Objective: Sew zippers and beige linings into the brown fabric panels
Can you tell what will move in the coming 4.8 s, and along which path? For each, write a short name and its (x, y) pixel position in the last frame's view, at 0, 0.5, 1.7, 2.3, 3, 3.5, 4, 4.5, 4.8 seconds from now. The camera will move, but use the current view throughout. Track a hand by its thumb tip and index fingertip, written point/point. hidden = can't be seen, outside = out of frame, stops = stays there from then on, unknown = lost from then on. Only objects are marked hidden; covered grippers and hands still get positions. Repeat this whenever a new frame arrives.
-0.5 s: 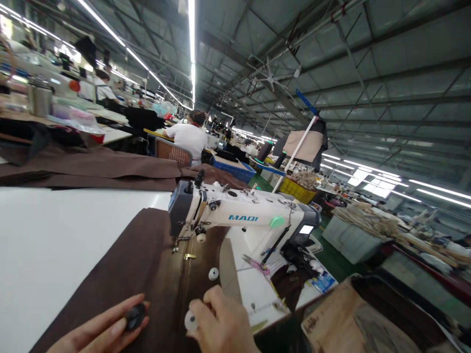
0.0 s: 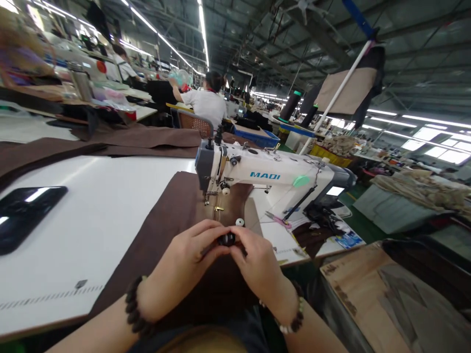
dark metal bobbin case: (227, 239) (222, 236) (224, 241) (221, 236) (220, 197) (224, 198) (223, 203) stops
small silver bobbin: (240, 223) (240, 223) (240, 223) (240, 223) (240, 223) (239, 221) (264, 183) hidden hidden
left hand: (228, 243)/(234, 234) (224, 242)/(225, 236) (225, 242)/(224, 233) (227, 239)/(220, 234) (224, 201)/(221, 194) (227, 204)/(222, 195) (226, 210)/(222, 201) (223, 206)/(221, 202) (223, 206)/(221, 200)
right hand: (234, 243)/(225, 231) (235, 242)/(237, 229) (236, 250)/(229, 253) (257, 223)/(251, 227) (289, 157)/(287, 159) (245, 215)/(244, 211) (263, 185)/(260, 179) (275, 148)/(269, 146) (274, 151)/(268, 149)

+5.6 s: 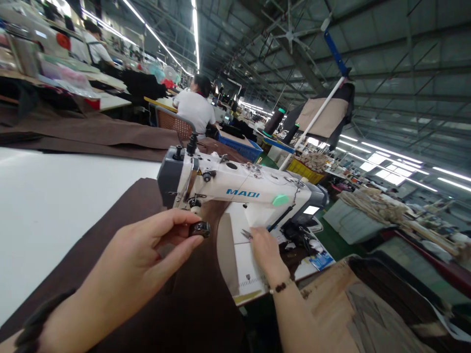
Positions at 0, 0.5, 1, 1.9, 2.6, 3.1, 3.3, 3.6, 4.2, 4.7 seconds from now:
pink thread snips: (250, 236) (297, 201) (260, 177) (214, 290) (207, 310) (212, 297) (208, 298) (246, 236) (238, 261) (238, 261)
dark metal bobbin case: (200, 229) (209, 224) (215, 221) (184, 282) (187, 302) (180, 286) (177, 284) (162, 273) (149, 285) (130, 318)
left hand: (197, 238)/(198, 224) (204, 233)/(206, 218) (212, 229)/(213, 214) (171, 288)/(187, 271) (182, 306)/(197, 288) (172, 289)/(181, 266) (167, 288)/(177, 266) (160, 279)/(175, 258) (155, 293)/(164, 270) (122, 323)/(150, 283)
right hand: (256, 235)/(250, 234) (297, 198)/(289, 190) (260, 182)/(257, 178) (212, 300)/(212, 286) (209, 313)/(206, 305) (214, 301)/(211, 292) (211, 298)/(207, 300) (247, 241)/(246, 236) (168, 292)/(166, 296) (178, 282)/(172, 292)

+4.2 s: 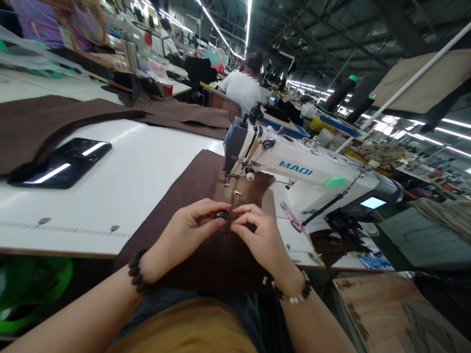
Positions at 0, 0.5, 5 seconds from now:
dark metal bobbin case: (222, 215) (215, 228) hidden
left hand: (227, 220)/(230, 209) (214, 227)/(224, 213) unknown
right hand: (233, 225)/(231, 227) (241, 219)/(237, 224) (271, 235)/(272, 222)

